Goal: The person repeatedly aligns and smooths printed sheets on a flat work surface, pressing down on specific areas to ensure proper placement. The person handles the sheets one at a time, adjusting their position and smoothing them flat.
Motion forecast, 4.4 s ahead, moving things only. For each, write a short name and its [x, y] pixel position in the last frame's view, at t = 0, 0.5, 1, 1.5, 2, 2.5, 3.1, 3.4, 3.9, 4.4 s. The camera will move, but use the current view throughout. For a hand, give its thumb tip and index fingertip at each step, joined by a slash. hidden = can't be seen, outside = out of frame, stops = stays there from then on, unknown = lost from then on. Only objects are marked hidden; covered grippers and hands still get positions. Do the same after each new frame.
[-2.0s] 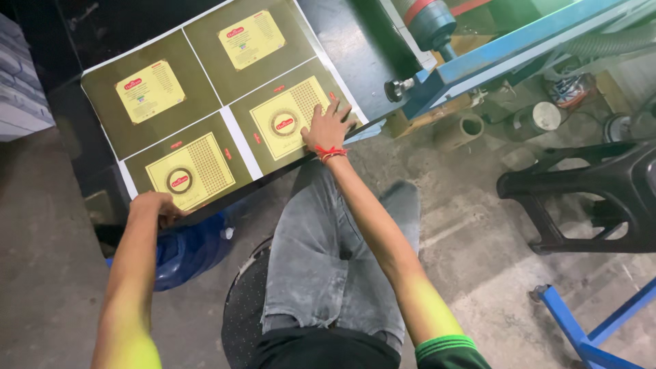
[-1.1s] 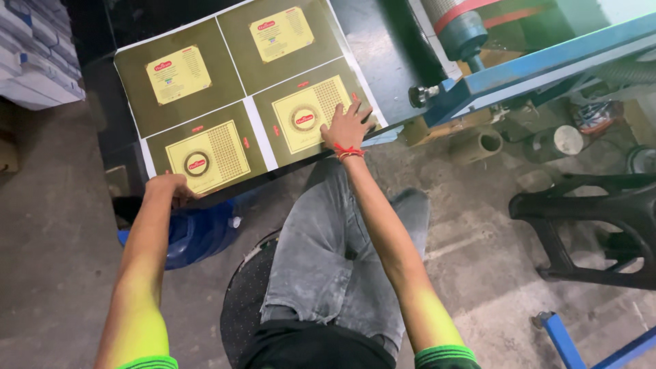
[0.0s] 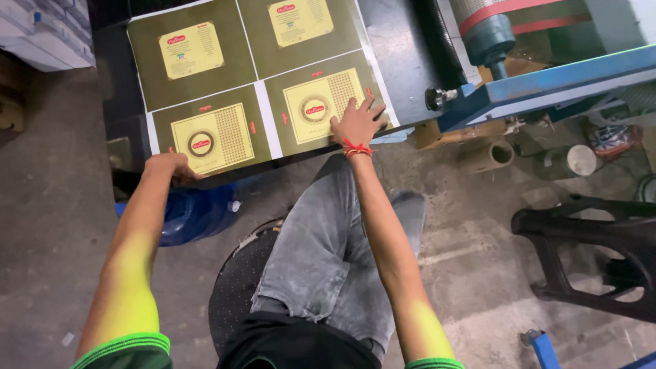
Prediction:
olive and yellow printed sheet: hidden hidden hidden [457, 3] outside [271, 59] [251, 85] [252, 81] stops
left hand: [201, 182]/[184, 181] [205, 183]/[173, 182] [207, 183]/[178, 188] [213, 182]/[185, 185] [242, 147]/[235, 160] [200, 146]/[199, 138] [201, 176]/[186, 164] [193, 171]/[181, 166] [190, 167]/[180, 167] [184, 163]/[176, 164]
right hand: [334, 120]/[356, 100] [332, 117]/[355, 97] [364, 56]/[390, 53] outside [308, 88]/[289, 84] [220, 134]/[227, 132] [295, 141]/[306, 134] [313, 120]/[328, 126] [292, 135]/[314, 138] [305, 129]/[317, 130]

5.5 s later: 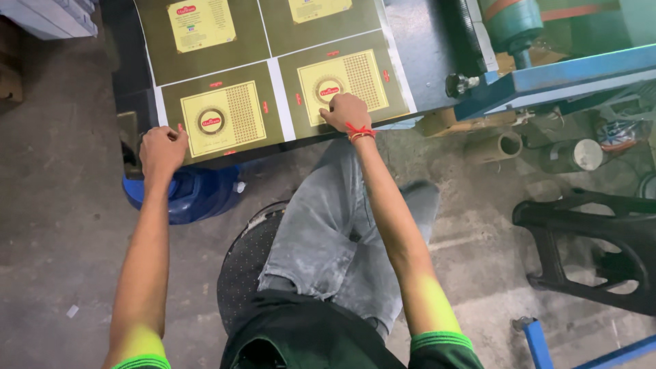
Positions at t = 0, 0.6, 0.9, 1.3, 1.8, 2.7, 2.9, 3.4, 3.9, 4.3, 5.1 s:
olive and yellow printed sheet: hidden hidden hidden hidden outside outside outside [357, 13] [308, 44] [282, 60] [277, 68]
left hand: [183, 131]/[178, 140] [184, 132]/[178, 137] [183, 130]/[178, 138] [182, 132]/[177, 138] [181, 127]/[177, 136] [184, 127]/[183, 137] [184, 132]/[182, 141] [253, 96]/[247, 89] [209, 139]/[198, 130] [221, 162]/[203, 135] [208, 155]/[195, 144]
right hand: [322, 113]/[334, 114] [322, 112]/[334, 113] [322, 112]/[333, 114] [321, 113]/[333, 114] [422, 35]/[434, 42] [405, 48]/[396, 47] [373, 70]/[367, 69] [291, 96]/[287, 108] [352, 104]/[361, 86] [344, 117]/[346, 93] [351, 111]/[354, 110]

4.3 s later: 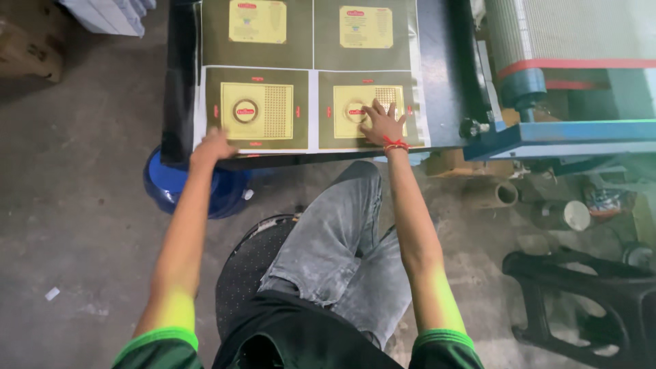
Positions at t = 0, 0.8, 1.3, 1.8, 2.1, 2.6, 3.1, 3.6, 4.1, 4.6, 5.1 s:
olive and yellow printed sheet: hidden hidden hidden [625, 32] [625, 32] [625, 32] [567, 15] outside [418, 49] [347, 66] [314, 76]
left hand: [240, 150]/[228, 124] [230, 142]/[219, 130] [232, 145]/[221, 134] [233, 151]/[217, 125] [235, 151]/[219, 125] [252, 138]/[244, 117] [336, 101]/[336, 105] [351, 91]/[360, 101] [323, 70]/[313, 69] [241, 131]/[220, 123] [243, 149]/[231, 142]
right hand: [360, 128]/[365, 108] [368, 123]/[371, 123] [350, 138]/[366, 138] [350, 131]/[368, 136] [352, 129]/[368, 136] [408, 87]/[430, 78] [489, 51]/[503, 73] [467, 48]/[457, 44] [360, 94]/[350, 97] [361, 127]/[375, 99] [363, 144]/[371, 131]

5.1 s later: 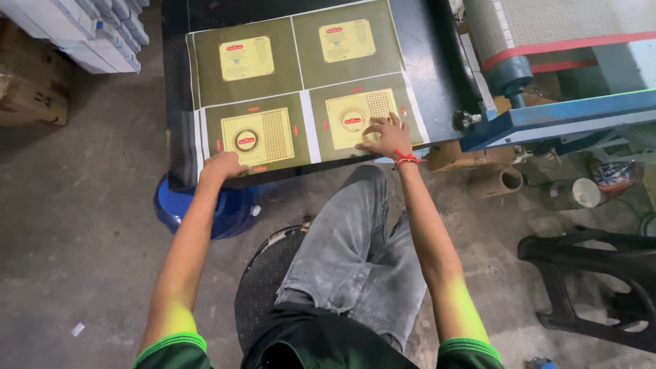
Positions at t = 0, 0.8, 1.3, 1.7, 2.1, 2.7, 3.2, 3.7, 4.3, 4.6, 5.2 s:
left hand: [247, 168]/[235, 162] [247, 165]/[236, 141] [251, 176]/[237, 145] [246, 175]/[239, 149] [243, 175]/[237, 150] [243, 174]/[234, 151] [238, 169]/[235, 154] [240, 164]/[239, 153] [239, 165]/[238, 152] [241, 174]/[237, 154] [248, 178]/[244, 155]
right hand: [359, 150]/[366, 136] [360, 143]/[371, 136] [361, 137]/[374, 140] [361, 134]/[376, 140] [363, 133]/[376, 140] [358, 126]/[380, 138] [362, 133]/[376, 137] [365, 135]/[377, 142] [366, 132]/[377, 139] [367, 131]/[377, 138] [471, 53]/[475, 65]

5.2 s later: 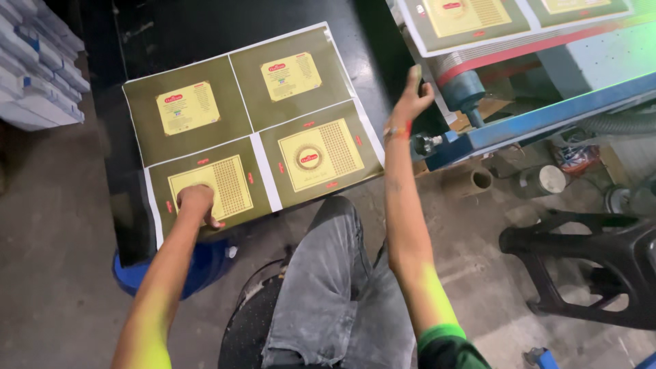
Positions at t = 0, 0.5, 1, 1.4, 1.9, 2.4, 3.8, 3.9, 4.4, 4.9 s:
olive and yellow printed sheet: [521, 12] [434, 12] [303, 81] [237, 136] [232, 148] [236, 147] [242, 139] stops
olive and yellow printed sheet: hidden hidden hidden hidden hidden hidden [616, 23] [616, 23] [616, 23] [476, 19]
left hand: [211, 229]/[203, 203] [219, 228]/[211, 200] [235, 156]/[225, 157] [167, 208]/[135, 203] [179, 235]/[166, 232] [171, 233]/[151, 229] [180, 232]/[164, 216] [182, 232]/[166, 221] [183, 229]/[168, 226] [229, 212]/[221, 195]
right hand: [416, 69]/[423, 77] [372, 84]/[365, 78] [251, 161]/[244, 162] [267, 170]/[266, 146] [293, 179]/[303, 176] [304, 175]/[315, 179] [307, 174]/[322, 176] [307, 174]/[321, 177] [371, 115]/[382, 117] [421, 51]/[414, 52]

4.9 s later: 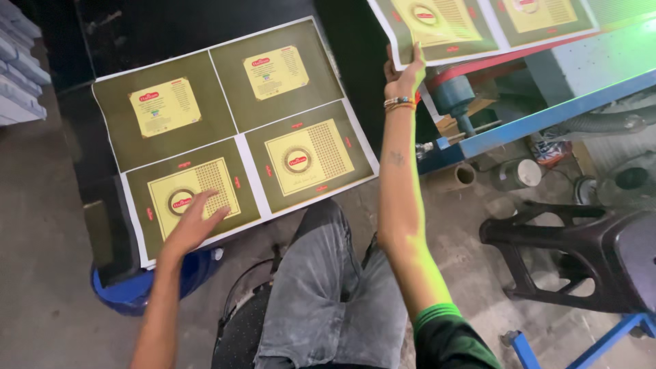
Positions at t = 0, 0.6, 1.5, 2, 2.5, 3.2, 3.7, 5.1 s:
olive and yellow printed sheet: [484, 14] [329, 102] [218, 155] [229, 149] [229, 143] stops
left hand: [224, 213]/[215, 195] [245, 160]/[245, 153] [172, 239]/[158, 225] [166, 236]/[159, 233] [161, 244]/[156, 247] [157, 235]/[148, 236] [155, 237]/[147, 239] [173, 241]/[169, 231]
right hand: [423, 44]/[415, 44] [262, 171]/[253, 171] [301, 192]/[306, 188] [323, 172]/[332, 171] [319, 171]/[332, 172] [320, 170]/[332, 170] [321, 171]/[333, 171] [317, 175]/[333, 177]

